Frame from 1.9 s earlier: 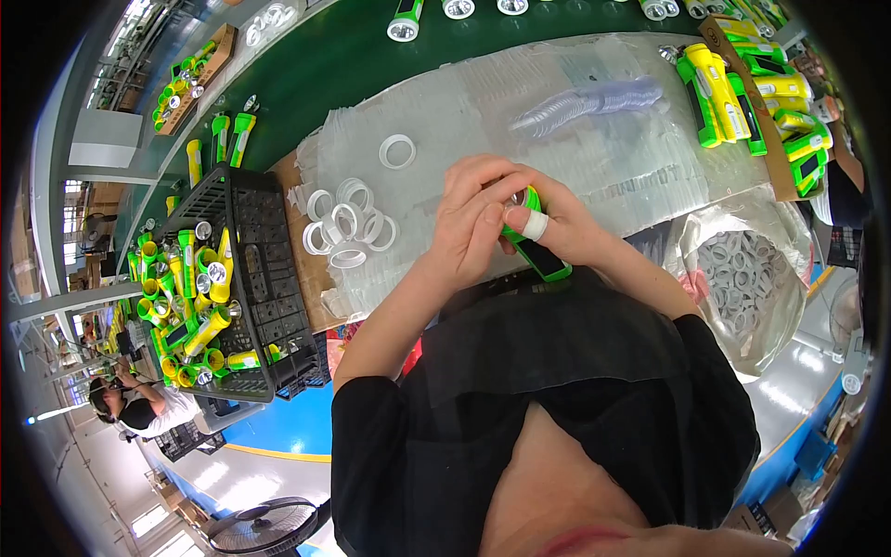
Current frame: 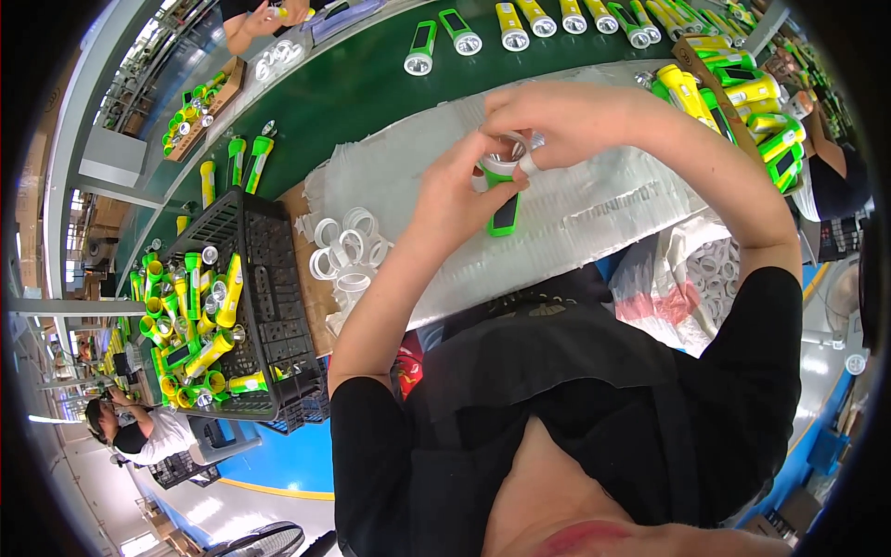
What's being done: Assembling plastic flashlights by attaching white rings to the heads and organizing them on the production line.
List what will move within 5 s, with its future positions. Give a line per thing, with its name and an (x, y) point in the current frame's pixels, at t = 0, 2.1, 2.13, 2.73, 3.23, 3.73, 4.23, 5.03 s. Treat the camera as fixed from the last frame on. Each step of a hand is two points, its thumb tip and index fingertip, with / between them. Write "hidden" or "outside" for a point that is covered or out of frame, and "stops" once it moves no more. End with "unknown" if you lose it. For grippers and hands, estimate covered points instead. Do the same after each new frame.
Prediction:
green and yellow flashlight: (501, 198) (481, 192) (479, 196) (398, 38) (441, 52) stops
green and yellow flashlight: (673, 119) (673, 119) (673, 119) (676, 114) (675, 107) (551, 206) (553, 242) (534, 257)
white plastic ring: (503, 153) (460, 159) (455, 163) (361, 47) (442, 68) stops
left hand: (522, 185)/(507, 151) (487, 164)/(465, 144) (482, 159)/(460, 144) (358, 50)/(341, 54) (571, 81)/(552, 76) (513, 153)/(520, 140) (516, 154)/(508, 132) (501, 222)/(519, 196)
right hand: (530, 160)/(518, 141) (460, 233)/(474, 196) (459, 233)/(472, 204) (654, 80)/(677, 57) (659, 96)/(686, 65) (524, 218)/(532, 170) (542, 193)/(522, 180) (511, 227)/(494, 211)

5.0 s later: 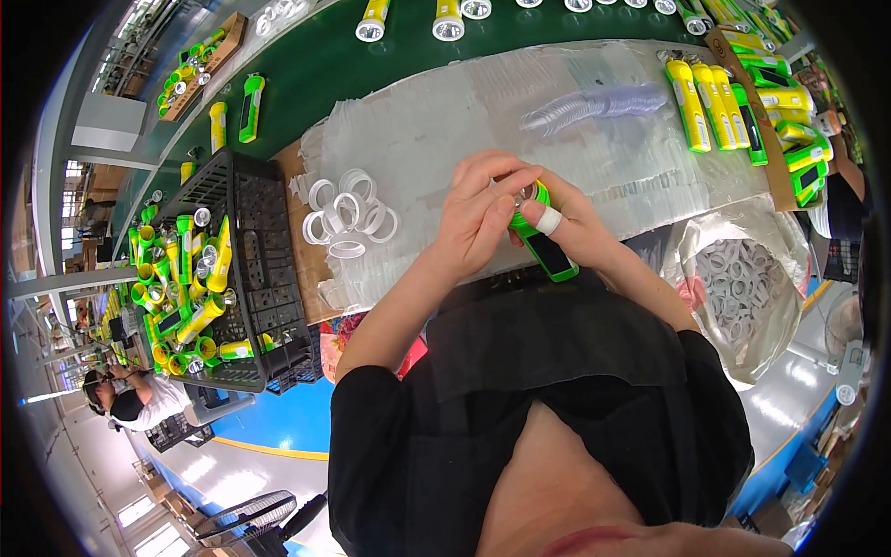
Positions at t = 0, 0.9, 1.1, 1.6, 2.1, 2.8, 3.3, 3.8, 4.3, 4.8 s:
green and yellow flashlight: (543, 240) (484, 172) (488, 161) (488, 153) (486, 160) (510, 155) (513, 166) (521, 186) stops
white plastic ring: hidden hidden hidden (338, 184) (353, 156) (524, 60) (479, 119) (523, 130) (527, 127) (530, 125)
pile of white plastic rings: (348, 213) (358, 208) (369, 191) (398, 157) (407, 143) stops
left hand: (510, 198)/(532, 170) (383, 250)/(372, 183) (437, 202)/(423, 148) (361, 224)/(323, 199) (369, 160)/(357, 133) (530, 90)/(509, 73) (492, 162)/(486, 118) (535, 169)/(518, 125) (538, 152)/(523, 114) (548, 144)/(531, 109)
right hand: (520, 203)/(502, 183) (487, 140)/(469, 113) (498, 129)/(479, 103) (503, 127)/(488, 98) (491, 134)/(475, 102) (487, 158)/(472, 111) (490, 145)/(477, 104) (548, 146)/(525, 105) (548, 142)/(549, 100) (542, 137)/(559, 97)

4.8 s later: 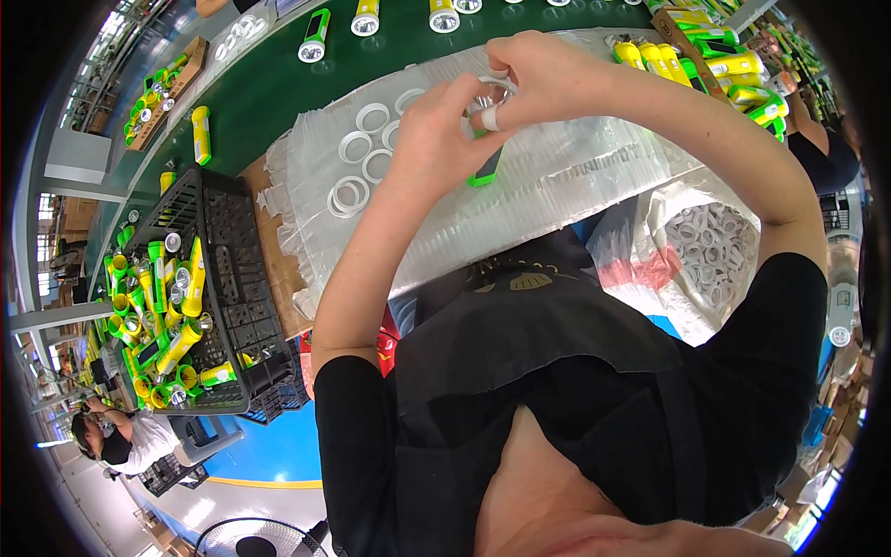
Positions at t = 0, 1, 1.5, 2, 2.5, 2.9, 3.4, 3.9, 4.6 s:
green and yellow flashlight: (486, 150) (494, 156) (486, 151) (501, 229) (250, 76) (296, 58) stops
green and yellow flashlight: (628, 56) (628, 56) (628, 56) (628, 56) (639, 87) (632, 65) (525, 189) (563, 181) (521, 203)
white plastic ring: (490, 102) (491, 95) (481, 91) (462, 196) (230, 104) (297, 76) stops
left hand: (508, 128)/(489, 96) (511, 120)/(486, 89) (496, 125)/(471, 96) (482, 227)/(502, 184) (234, 88)/(223, 102) (472, 38)/(476, 54) (468, 122)/(491, 126) (511, 129)/(482, 94) (491, 180)/(513, 157)
right hand: (502, 121)/(515, 83) (480, 109)/(516, 71) (470, 101)/(483, 64) (495, 285)/(464, 258) (618, 64)/(639, 49) (607, 65)/(629, 35) (495, 187)/(479, 159) (557, 133)/(527, 132) (499, 179)/(479, 173)

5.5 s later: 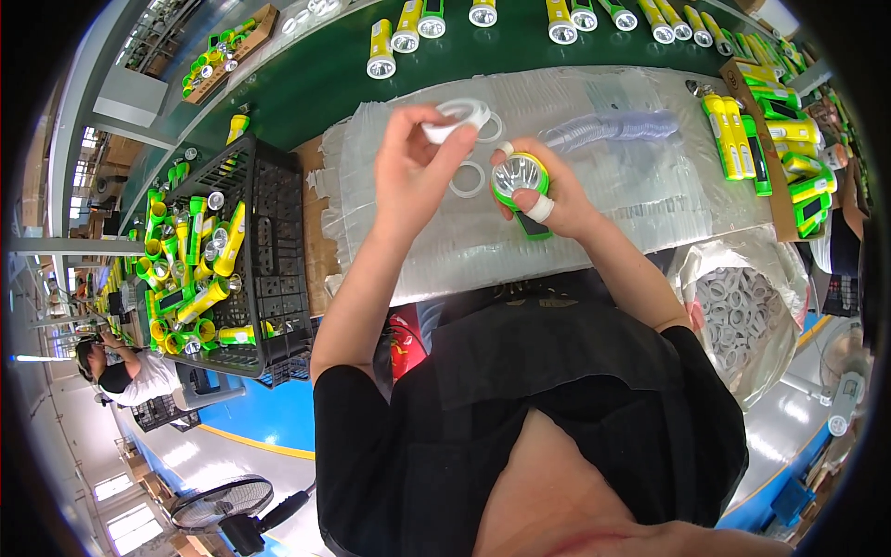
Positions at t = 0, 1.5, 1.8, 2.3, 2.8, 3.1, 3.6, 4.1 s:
green and yellow flashlight: (526, 198) (561, 217) (562, 225) (563, 228) (557, 237) (555, 235) (550, 211) (539, 238)
white plastic ring: (455, 120) (565, 155) (569, 158) (584, 170) (574, 165) (572, 163) (556, 159) (516, 179)
left hand: (469, 134)/(450, 113) (572, 188)/(558, 154) (577, 188)/(563, 157) (582, 195)/(570, 164) (582, 185)/(569, 151) (582, 186)/(570, 153) (562, 182)/(542, 147) (552, 200)/(543, 134)
right hand: (507, 192)/(496, 158) (584, 171)/(566, 136) (586, 172)/(576, 138) (592, 188)/(588, 143) (578, 177)/(588, 133) (563, 168)/(599, 139) (539, 190)/(564, 133) (535, 274)/(523, 248)

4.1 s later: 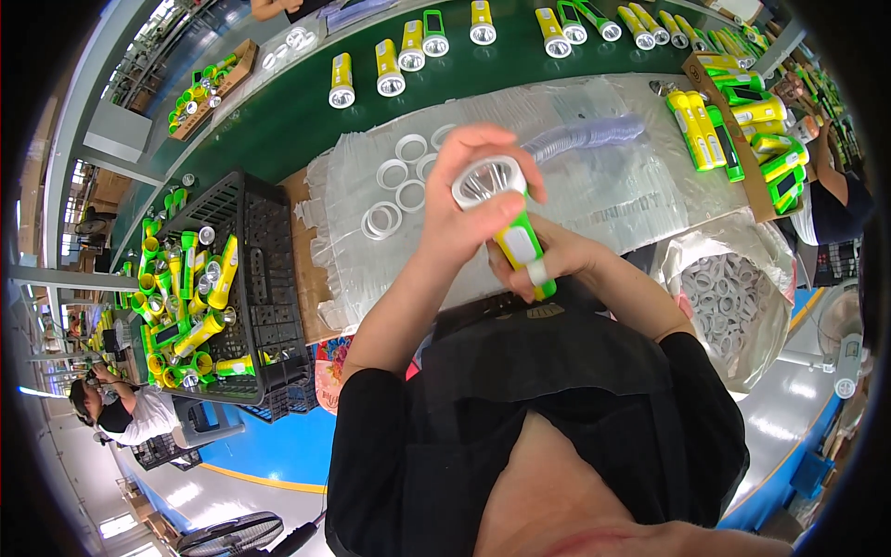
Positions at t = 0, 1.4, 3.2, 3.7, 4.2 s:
green and yellow flashlight: (515, 237) (351, 91) stops
green and yellow flashlight: (689, 130) (612, 126) (526, 246) (515, 183) (524, 183)
white plastic ring: (489, 184) (351, 107) stops
white plastic ring: hidden (447, 198) (447, 198) (441, 200) (483, 158)
left hand: (527, 207)/(514, 148) (529, 118)/(550, 136) (506, 219)/(529, 199) (449, 219)/(443, 203) (495, 196)/(488, 160)
right hand: (519, 280)/(507, 258) (583, 141)/(613, 102) (511, 223)/(495, 209) (508, 180)/(494, 152) (489, 180)/(480, 146)

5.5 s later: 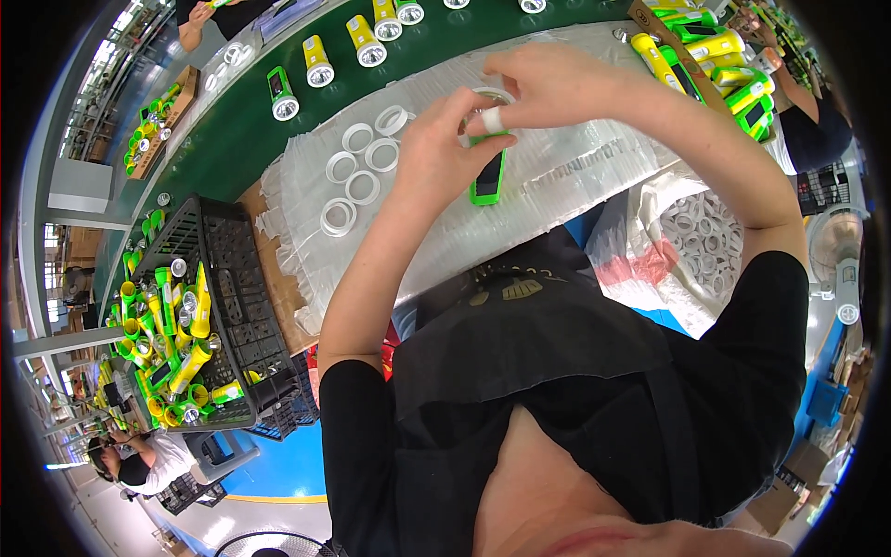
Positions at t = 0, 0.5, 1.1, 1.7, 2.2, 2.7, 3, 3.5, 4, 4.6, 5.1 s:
green and yellow flashlight: (487, 167) (488, 171) (478, 167) (479, 231) (236, 106) (280, 96) stops
green and yellow flashlight: (656, 64) (656, 64) (656, 64) (656, 64) (654, 57) (626, 48) (529, 110) (495, 230) (532, 193) (513, 196) (446, 163)
white plastic ring: (489, 109) (492, 114) (472, 109) (443, 195) (232, 131) (283, 116) stops
left hand: (508, 140)/(492, 105) (513, 140)/(494, 107) (490, 137)/(473, 106) (461, 205)/(461, 155) (238, 115)/(219, 135) (419, 70)/(410, 57) (456, 99)/(498, 110) (454, 164)/(476, 168) (486, 127)/(462, 93) (483, 170)/(492, 137) (397, 165)/(374, 133)
right hand: (492, 117)/(513, 83) (488, 115)/(508, 83) (474, 126)/(475, 59) (491, 284)/(477, 268) (646, 62)/(657, 41) (600, 46)/(623, 20) (500, 123)/(527, 64) (458, 189)/(448, 175) (519, 143)/(498, 139) (487, 167)/(472, 156) (447, 135)/(421, 123)

